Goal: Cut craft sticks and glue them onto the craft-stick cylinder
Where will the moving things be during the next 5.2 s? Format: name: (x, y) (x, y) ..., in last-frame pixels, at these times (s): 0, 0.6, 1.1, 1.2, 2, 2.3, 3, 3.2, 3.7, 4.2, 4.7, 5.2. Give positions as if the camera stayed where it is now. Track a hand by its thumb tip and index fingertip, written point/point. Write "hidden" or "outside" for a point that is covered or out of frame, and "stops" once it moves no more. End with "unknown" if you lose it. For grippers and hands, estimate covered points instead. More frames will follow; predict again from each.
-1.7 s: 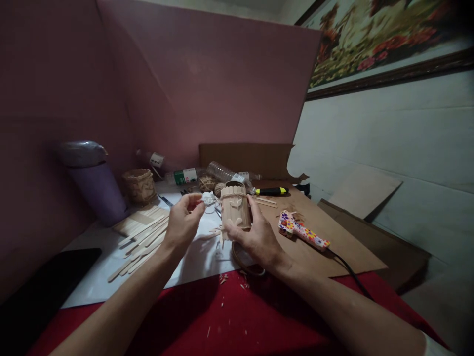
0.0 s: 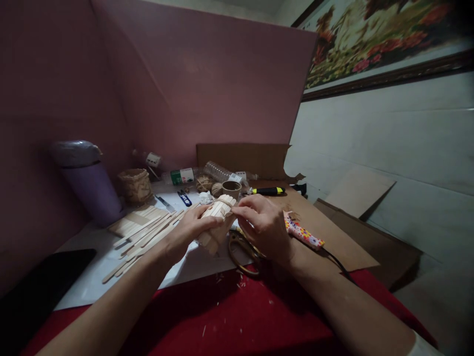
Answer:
left hand: (224, 218)/(228, 214) (224, 223)/(230, 214) (224, 217)/(229, 209) (223, 217)/(227, 207) (228, 221)/(228, 202) (223, 212)/(227, 203) (221, 207)/(221, 198) (221, 207)/(220, 198) (222, 207)/(220, 200) (223, 208)/(222, 201) (219, 204)/(217, 202) (223, 213)/(226, 205)
right hand: (238, 213)/(231, 214) (252, 192)/(253, 195) (273, 178)/(279, 185) (271, 179)/(274, 187) (232, 210)/(243, 218) (238, 203)/(244, 214) (219, 235)/(228, 202) (220, 237)/(229, 202) (223, 239)/(228, 205) (219, 237)/(228, 204) (221, 241)/(228, 204) (221, 226)/(234, 201)

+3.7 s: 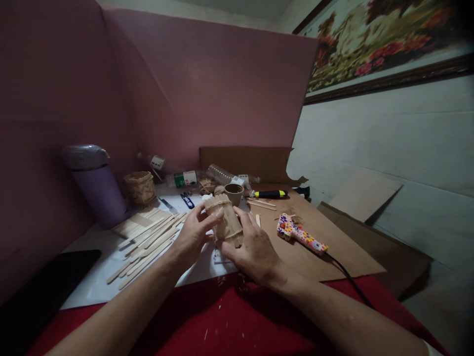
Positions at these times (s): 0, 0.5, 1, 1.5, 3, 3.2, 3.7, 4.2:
craft-stick cylinder: (224, 221) (225, 221) (223, 223) (222, 220) (222, 224) (222, 224) (213, 217) (211, 214)
left hand: (225, 210)/(223, 203) (226, 210)/(225, 203) (222, 207)/(220, 205) (226, 216)/(228, 208) (227, 215)/(228, 211) (227, 215)/(229, 211) (219, 210)/(216, 210) (218, 207)/(207, 199)
right hand: (226, 242)/(230, 208) (222, 240)/(231, 207) (223, 244)/(231, 207) (224, 229)/(236, 204) (259, 205)/(258, 206) (267, 196)/(269, 202) (326, 181)/(326, 185) (228, 234)/(227, 237)

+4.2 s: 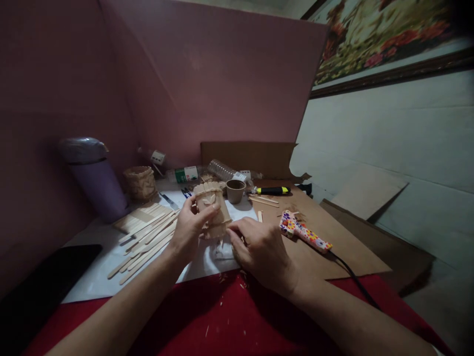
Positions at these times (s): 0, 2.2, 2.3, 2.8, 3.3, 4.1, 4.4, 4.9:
craft-stick cylinder: (213, 210) (199, 198) (198, 197) (197, 193) (210, 193) (215, 198) stops
left hand: (220, 203)/(209, 195) (184, 192)/(209, 186) (181, 191)/(207, 185) (186, 190)/(200, 178) (192, 184)/(198, 179) (194, 192)/(201, 180) (189, 198)/(195, 178) (190, 186)/(201, 185)
right hand: (230, 230)/(229, 233) (416, 98)/(403, 98) (316, 132)/(315, 127) (188, 216)/(195, 200) (223, 212)/(218, 186) (218, 222)/(236, 186) (209, 232)/(238, 184) (223, 221)/(234, 188)

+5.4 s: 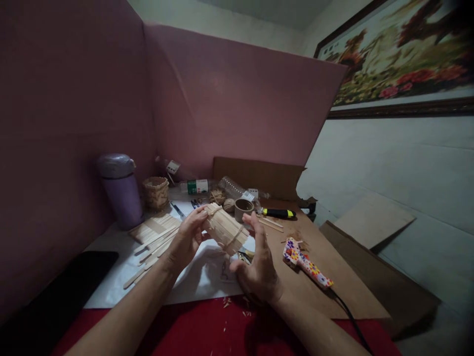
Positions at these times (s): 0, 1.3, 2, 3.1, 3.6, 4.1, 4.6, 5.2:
craft-stick cylinder: (226, 229) (227, 228) (230, 226) (241, 217) (243, 216) (229, 228) (225, 227) (202, 226)
left hand: (208, 212)/(214, 207) (229, 225)/(227, 211) (227, 223)/(229, 215) (216, 229)/(217, 228) (213, 216)/(215, 221) (223, 219)/(224, 216) (223, 225)/(221, 213) (205, 218)/(197, 212)
right hand: (229, 269)/(253, 213) (223, 253)/(247, 222) (231, 240)/(231, 226) (251, 227)/(239, 223) (259, 223)/(244, 222) (233, 237)/(231, 231) (235, 242)/(233, 229) (226, 244)/(225, 248)

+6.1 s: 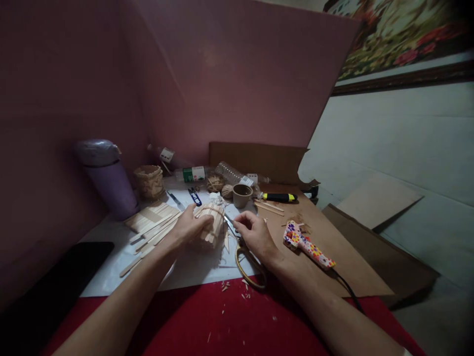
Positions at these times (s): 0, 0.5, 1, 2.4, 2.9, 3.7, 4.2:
craft-stick cylinder: (210, 223) (207, 257) stops
small craft-stick piece: hidden hidden (227, 228) (211, 212) (226, 214) (228, 223) (224, 215)
left hand: (214, 215)/(201, 205) (193, 207)/(193, 212) (196, 214)/(192, 216) (217, 202)/(210, 212) (228, 219)/(224, 211) (232, 220)/(227, 232) (228, 216)/(224, 225)
right hand: (234, 221)/(235, 226) (232, 219)/(234, 222) (227, 222)/(232, 227) (284, 194)/(282, 208) (233, 222)/(230, 225) (247, 212)/(245, 214) (254, 256)/(251, 250)

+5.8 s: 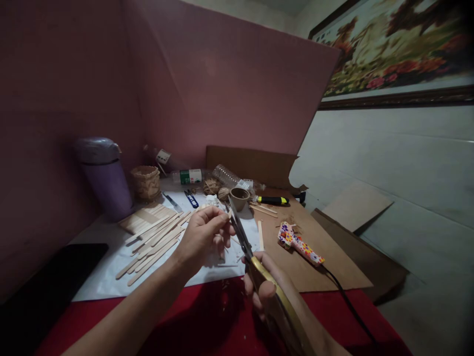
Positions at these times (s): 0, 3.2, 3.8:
small craft-stick piece: (229, 213) (240, 223) (237, 225)
left hand: (232, 213)/(226, 221) (241, 221)/(236, 233) (241, 220)/(235, 232)
right hand: (261, 274)/(246, 269) (268, 291)/(244, 275) (265, 287)/(243, 268)

